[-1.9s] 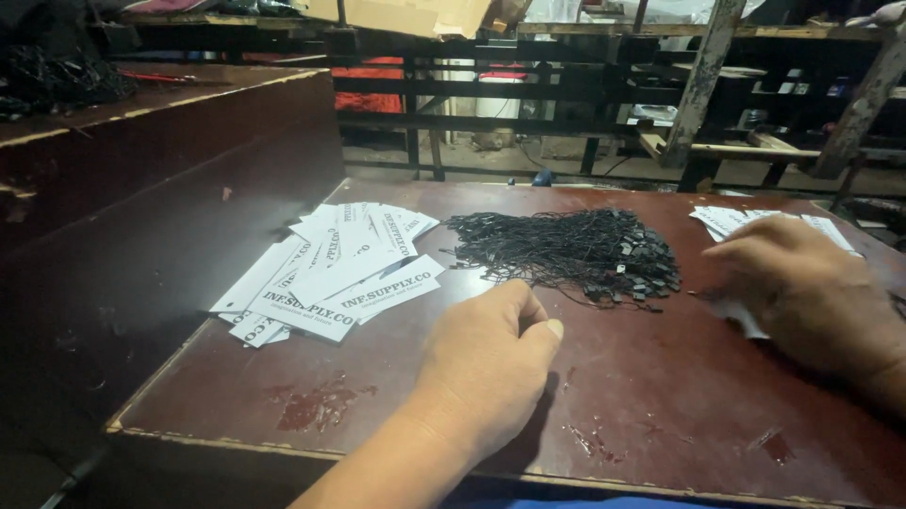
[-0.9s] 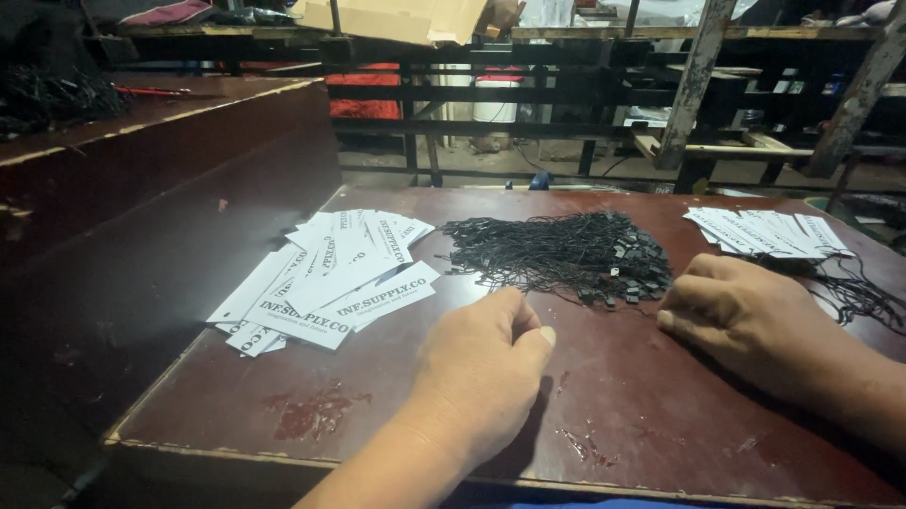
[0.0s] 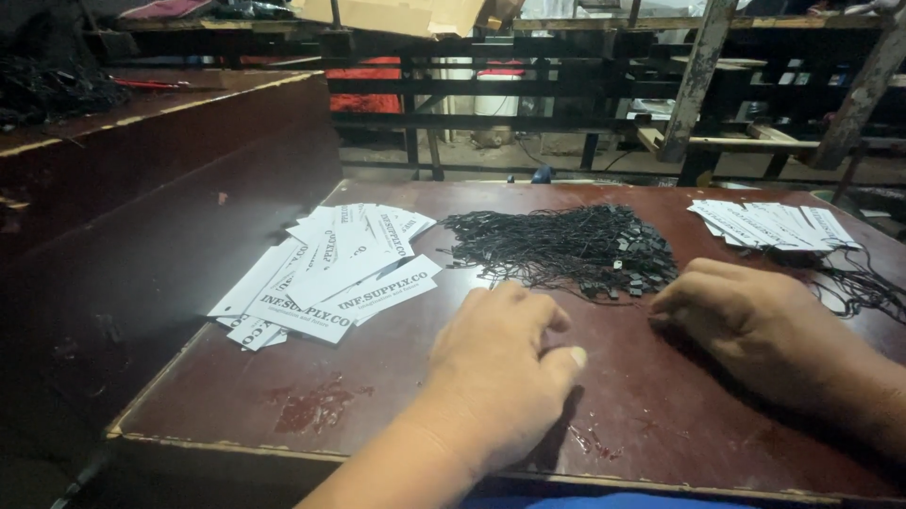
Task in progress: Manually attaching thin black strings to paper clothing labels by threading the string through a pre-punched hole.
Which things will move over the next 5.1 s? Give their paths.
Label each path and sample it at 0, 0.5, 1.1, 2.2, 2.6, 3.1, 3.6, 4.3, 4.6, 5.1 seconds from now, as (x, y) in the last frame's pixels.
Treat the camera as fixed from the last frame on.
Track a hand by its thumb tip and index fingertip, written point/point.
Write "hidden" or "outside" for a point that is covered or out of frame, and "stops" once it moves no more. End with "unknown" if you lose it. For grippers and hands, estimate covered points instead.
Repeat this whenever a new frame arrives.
thin black string: (640, 310) (635, 320) (636, 312) (627, 308) (637, 313) (597, 324) (554, 318) (573, 321) (572, 317) (571, 314)
left hand: (578, 349)/(565, 338) (626, 358)/(607, 358) (618, 344)/(607, 337) (541, 302)/(567, 289) (536, 299)/(548, 300) (549, 297)/(563, 301) (548, 283)/(544, 241) (446, 266)/(451, 243) (376, 268)/(371, 249) (344, 272)/(333, 266)
right hand: (666, 317)/(656, 322) (655, 334)/(659, 318) (657, 333)/(665, 319) (695, 315)/(679, 317) (729, 313)/(703, 324) (625, 341)/(630, 313) (562, 324)/(546, 313) (573, 295)/(579, 324) stops

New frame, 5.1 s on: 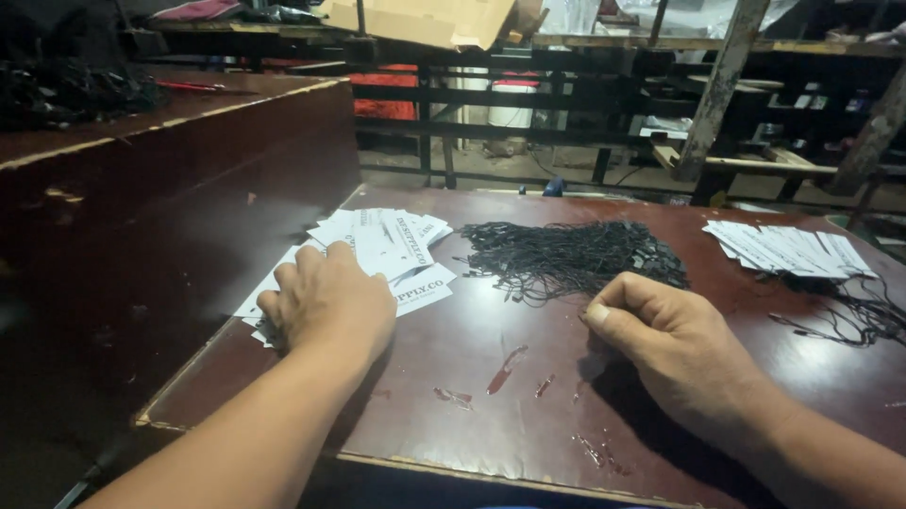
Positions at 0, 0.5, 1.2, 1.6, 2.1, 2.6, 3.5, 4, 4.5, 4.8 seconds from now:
white paper clothing label: (364, 269) (360, 271) (356, 270) (362, 262) (367, 251) (352, 235) (349, 222) (411, 246) (505, 284) (548, 311)
left hand: (363, 277)/(352, 270) (365, 270)/(358, 258) (326, 283)/(351, 254) (343, 264)/(358, 269) (366, 239)/(347, 275) (329, 265)/(336, 212) (338, 256)/(345, 210) (400, 257)/(396, 268) (478, 303)/(478, 305) (530, 319)/(542, 323)

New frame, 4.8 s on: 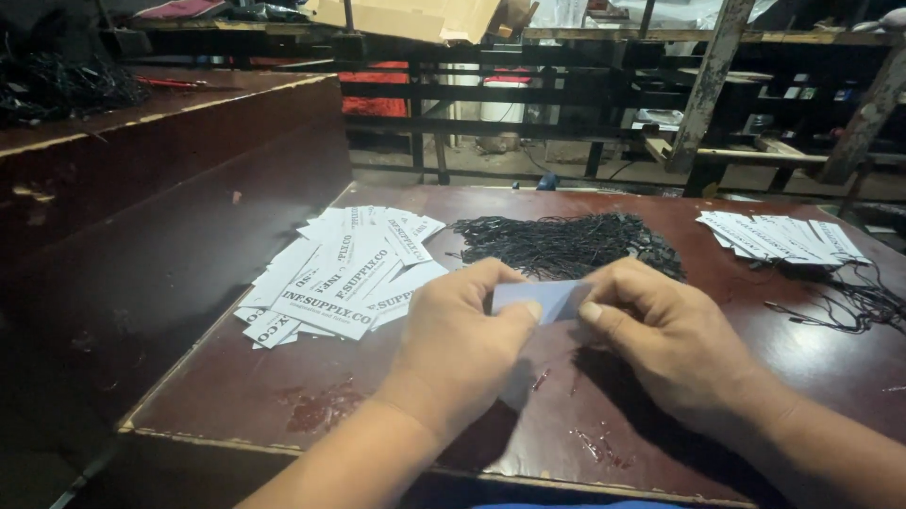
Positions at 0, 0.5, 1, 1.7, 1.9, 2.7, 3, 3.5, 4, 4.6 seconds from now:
white paper clothing label: (541, 301) (557, 281) (554, 303) (570, 293) (563, 280) (554, 304) (574, 332) (547, 363) (549, 368) (555, 393)
thin black string: (583, 327) hidden hidden (612, 354) (603, 355) (588, 333) (590, 344) (586, 342) (588, 336) (579, 346)
left hand: (524, 312)/(536, 315) (535, 271)/(547, 275) (527, 300)/(499, 213) (620, 323)/(585, 311) (557, 325)/(582, 261) (552, 299)/(565, 250) (579, 335)/(605, 296) (575, 325)/(603, 307) (581, 327)/(606, 319) (570, 324)/(571, 334)
right hand: (588, 311)/(588, 328) (594, 300)/(601, 329) (596, 308)/(611, 333) (619, 277)/(627, 295) (614, 277)/(619, 297) (591, 307)/(597, 312) (586, 309)/(595, 324) (583, 314)/(588, 327) (587, 310)/(590, 322) (573, 327)/(584, 338)

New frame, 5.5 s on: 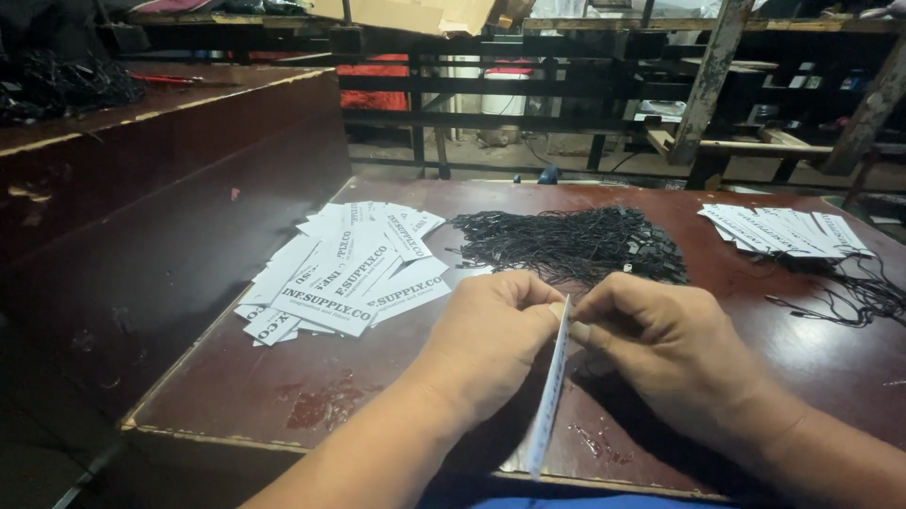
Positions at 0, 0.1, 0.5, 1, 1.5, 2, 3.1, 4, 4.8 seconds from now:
white paper clothing label: (551, 387) (557, 389) (563, 392) (633, 386) (642, 374) (639, 320) (657, 304) (694, 238) (685, 231)
thin black string: hidden hidden hidden hidden hidden (558, 337) (570, 345) (575, 307) (575, 293)
left hand: (559, 315)/(565, 324) (559, 318)/(565, 321) (564, 322)/(567, 332) (568, 314)/(564, 325) (553, 306)/(549, 324) (540, 303)/(542, 322) (575, 303)/(549, 325) (544, 325)/(569, 292) (497, 316)/(511, 289)
right hand: (571, 334)/(577, 336) (573, 332)/(578, 336) (573, 327)/(581, 337) (577, 332)/(577, 340) (567, 346)/(561, 335) (583, 324)/(585, 353) (588, 308)/(555, 333) (614, 272)/(605, 307) (607, 271)/(608, 300)

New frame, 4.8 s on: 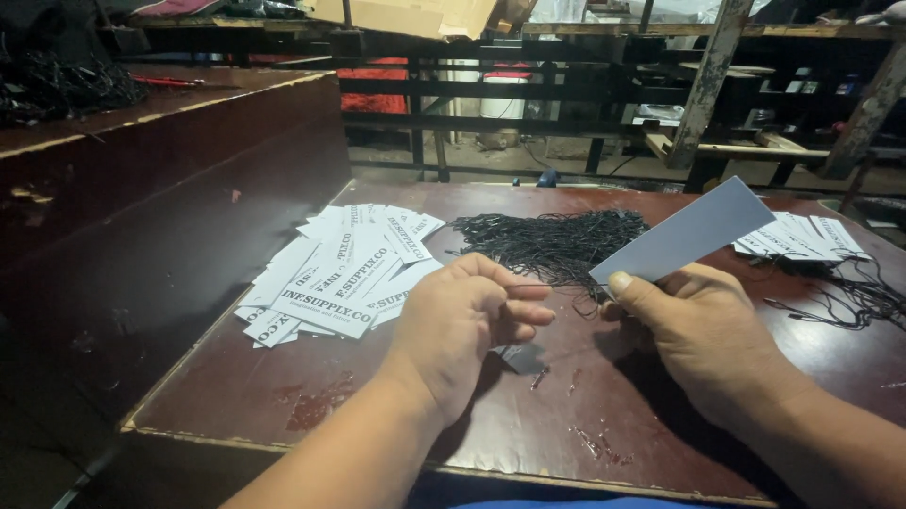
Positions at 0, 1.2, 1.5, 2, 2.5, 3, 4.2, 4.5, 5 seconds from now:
white paper clothing label: (684, 235) (684, 207) (695, 205) (724, 200) (704, 211) (704, 212) (779, 208) (793, 211) (785, 211)
thin black string: (575, 296) (591, 286) (595, 280) (603, 275) (599, 281) (593, 280) (769, 291) (783, 300) (787, 296)
left hand: (497, 318)/(511, 291) (554, 293)/(543, 323) (544, 293)/(541, 323) (538, 296)/(539, 320) (534, 306)/(536, 324) (533, 299)/(534, 318) stops
right hand: (607, 274)/(608, 303) (630, 258)/(621, 268) (637, 257)/(638, 271) (669, 242)/(645, 264) (648, 257)/(644, 253) (651, 259)/(652, 256) (762, 251)/(776, 225) (790, 249)/(828, 235) (801, 248)/(829, 236)

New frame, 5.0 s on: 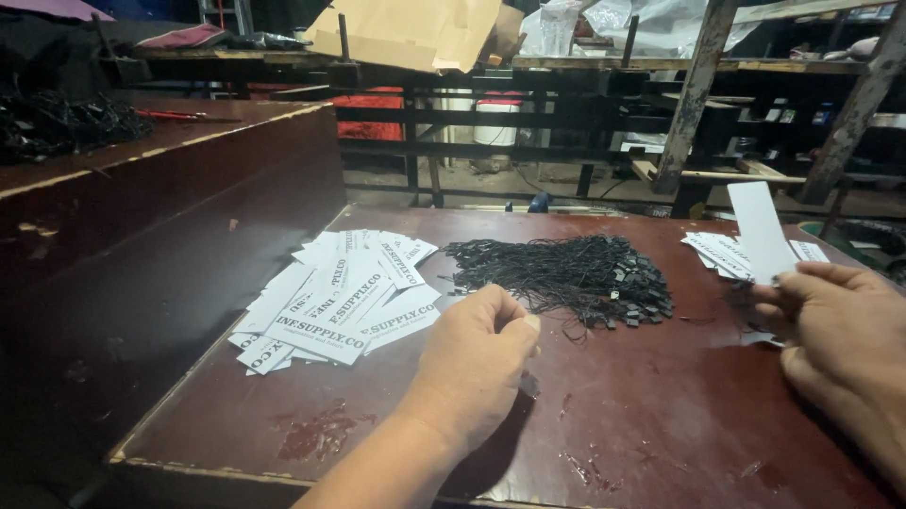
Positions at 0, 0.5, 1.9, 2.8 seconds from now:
white paper clothing label: (764, 238) (764, 261) stops
thin black string: (772, 320) (830, 317) (842, 313) (842, 313)
right hand: (783, 273)/(809, 261) (818, 256)/(805, 240) (656, 339)/(653, 338) (651, 347)/(642, 343)

